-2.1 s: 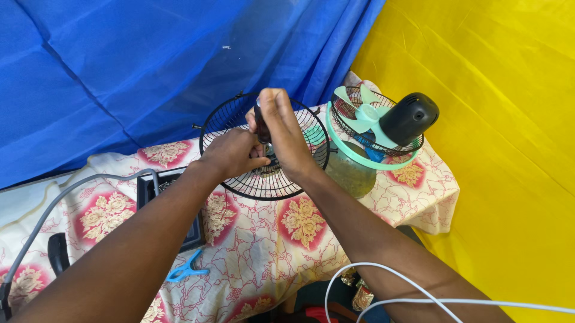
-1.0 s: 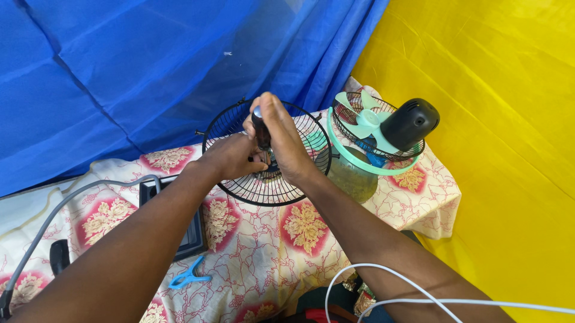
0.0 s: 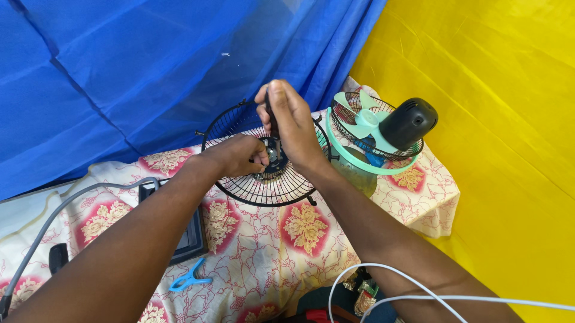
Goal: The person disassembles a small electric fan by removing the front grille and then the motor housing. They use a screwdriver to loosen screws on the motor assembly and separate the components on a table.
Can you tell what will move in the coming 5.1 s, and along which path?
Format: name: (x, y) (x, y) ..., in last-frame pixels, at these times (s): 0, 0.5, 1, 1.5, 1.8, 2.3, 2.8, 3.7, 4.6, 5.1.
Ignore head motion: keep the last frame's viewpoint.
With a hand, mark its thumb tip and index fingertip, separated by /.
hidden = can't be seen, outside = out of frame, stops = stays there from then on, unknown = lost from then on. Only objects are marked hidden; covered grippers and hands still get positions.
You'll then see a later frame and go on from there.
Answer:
screwdriver with dark red handle and silver cap: (273, 124) (278, 132) (292, 154) (290, 157) (292, 157) (290, 158) (290, 157) (291, 156) (292, 154) (288, 129)
left hand: (261, 171)/(263, 165) (259, 169)/(255, 167) (270, 167)/(260, 156) (268, 165)/(272, 155) (268, 165)/(271, 153) (269, 162)/(263, 154) (262, 170)/(263, 156) (262, 165)/(261, 148) stops
right hand: (276, 84)/(258, 101) (259, 124)/(273, 138) (278, 150)/(294, 163) (281, 155)/(292, 159) (281, 155)/(295, 161) (280, 154)/(294, 161) (277, 153)/(294, 162) (278, 152)/(295, 165) (280, 150)/(296, 160) (268, 124)/(286, 135)

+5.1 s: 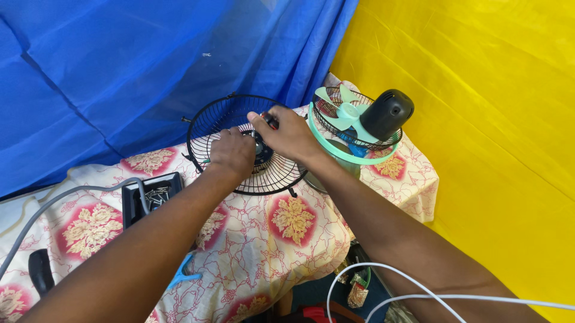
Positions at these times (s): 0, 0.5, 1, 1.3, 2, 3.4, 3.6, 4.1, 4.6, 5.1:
screwdriver with dark red handle and silver cap: (271, 122) (246, 121) (262, 137) (263, 139) (259, 144) (242, 132) (240, 133) (245, 135) stops
black wire fan grille: (249, 145) (241, 150) (239, 146) (236, 147) (239, 146) (248, 150) (251, 151) (252, 151) (256, 150) (257, 151)
left hand: (248, 160)/(243, 145) (237, 165)/(241, 158) (227, 159)/(236, 154) (226, 158)/(234, 150) (228, 159)/(239, 152) (246, 167)/(235, 160) (249, 166)/(237, 157) (245, 167)/(240, 158) (250, 166)/(242, 159) (253, 168)/(244, 161)
right hand: (251, 117)/(270, 128) (232, 116)/(234, 105) (255, 142)/(262, 127) (258, 141)/(263, 127) (253, 148)/(258, 129) (256, 82)/(224, 113) (245, 93)/(234, 115) (243, 98)/(231, 121) (246, 92)/(221, 125) (252, 92)/(219, 110)

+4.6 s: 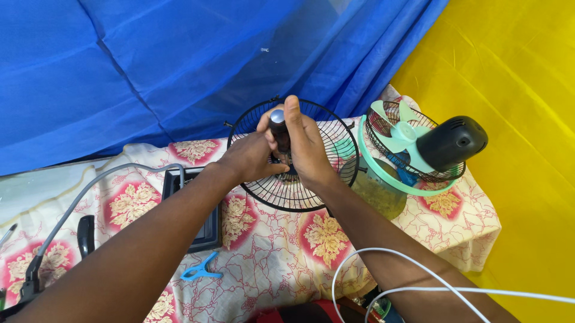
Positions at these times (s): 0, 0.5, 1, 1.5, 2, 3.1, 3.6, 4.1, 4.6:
screwdriver with dark red handle and silver cap: (283, 141) (286, 139) (284, 145) (288, 140) (278, 147) (306, 130) (307, 155) (300, 156) (303, 158)
black wire fan grille: (293, 156) (294, 158) (293, 159) (290, 157) (285, 156) stops
left hand: (284, 172)/(277, 163) (287, 175)/(279, 166) (287, 175)/(277, 163) (288, 174)/(276, 166) (287, 176)/(278, 161) (281, 172)/(275, 153) (275, 167)/(279, 150) (283, 164)/(282, 152) (278, 169)/(270, 152)
right hand: (295, 100)/(263, 129) (302, 101)/(264, 114) (299, 105)/(260, 130) (310, 102)/(271, 126) (281, 123)/(272, 132) (284, 118)/(291, 119) (292, 152)/(306, 153) stops

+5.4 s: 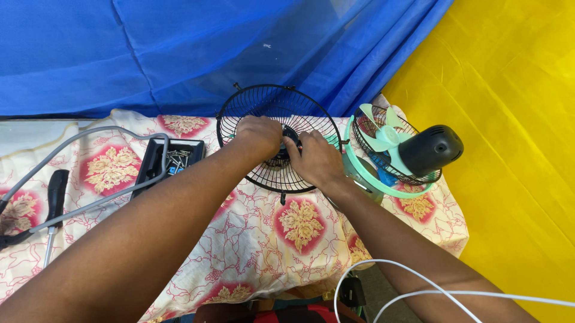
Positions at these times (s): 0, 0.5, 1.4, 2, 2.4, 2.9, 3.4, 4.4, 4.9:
screwdriver with dark red handle and silver cap: (300, 144) (299, 144) (313, 155) (313, 155) (313, 155) (308, 154) (300, 150) (309, 149) (293, 124)
black wire fan grille: (279, 140) (280, 142) (280, 140) (282, 139) (281, 143) (281, 137) (278, 136) (275, 133) (270, 130)
left hand: (271, 148)/(268, 140) (281, 143)/(274, 125) (268, 161)/(263, 136) (264, 154)/(263, 142) (268, 137)/(266, 126) (264, 131)/(260, 120) (184, 136)/(171, 139) (235, 100)/(215, 104) (254, 115)/(258, 110)
right hand: (285, 140)/(302, 145) (285, 142)/(302, 145) (286, 143)/(302, 143) (288, 142)/(303, 146) (287, 145)/(307, 151) (282, 153)/(305, 144) (281, 153)/(305, 147) (294, 155)/(310, 144) (270, 125)/(286, 119)

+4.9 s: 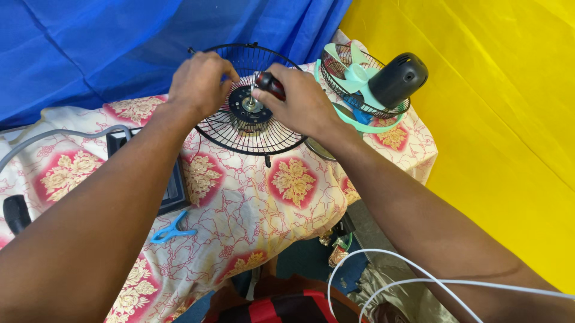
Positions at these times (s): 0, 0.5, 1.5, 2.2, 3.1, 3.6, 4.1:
screwdriver with dark red handle and silver cap: (276, 88) (265, 68) (251, 76) (248, 68) (252, 55) (248, 52) (251, 46)
left hand: (229, 88)/(231, 81) (230, 108)/(234, 98) (237, 114)/(232, 104) (240, 111)/(236, 101) (247, 115)/(236, 103) (251, 109)/(236, 102) (241, 106)/(239, 93)
right hand: (252, 94)/(267, 85) (245, 69)/(256, 59) (243, 80)/(253, 60) (234, 60)/(247, 47) (256, 26)/(249, 1) (237, 28)/outside (251, 24)/outside

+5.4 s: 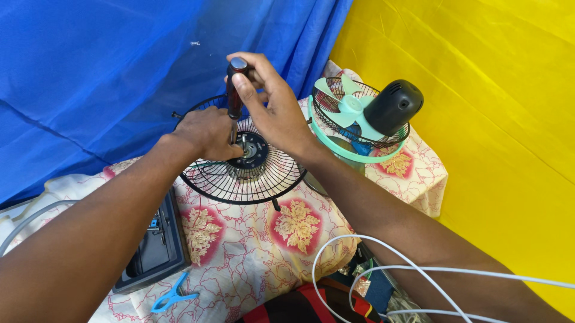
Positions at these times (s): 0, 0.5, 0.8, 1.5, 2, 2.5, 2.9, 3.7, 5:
screwdriver with dark red handle and silver cap: (234, 100) (256, 86) (263, 85) (256, 159) (282, 142) (321, 140) (343, 158) (413, 133) hidden
black wire fan grille: (243, 150) (239, 149) (239, 149) (239, 149) (232, 151) (244, 130) (256, 93) (335, 66) (353, 92)
black plastic motor housing: (394, 108) (394, 108) (394, 108) (394, 108) (394, 108) (394, 108) (394, 108) (392, 95) (452, 62)
left hand: (240, 155)/(224, 140) (228, 137)/(219, 128) (211, 125)/(205, 121) (130, 209)/(122, 203) (161, 126)/(158, 150) (178, 93)/(188, 116) (179, 60)/(194, 87) (292, 64)/(290, 76) (319, 75)/(314, 90)
right hand: (236, 78)/(228, 59) (261, 60)/(260, 35) (247, 69)/(247, 46) (242, 165)/(249, 154) (271, 154)/(285, 134) (307, 142)/(324, 138) (342, 102)/(335, 125) (391, 109)/(418, 111) (430, 66)/(501, 49)

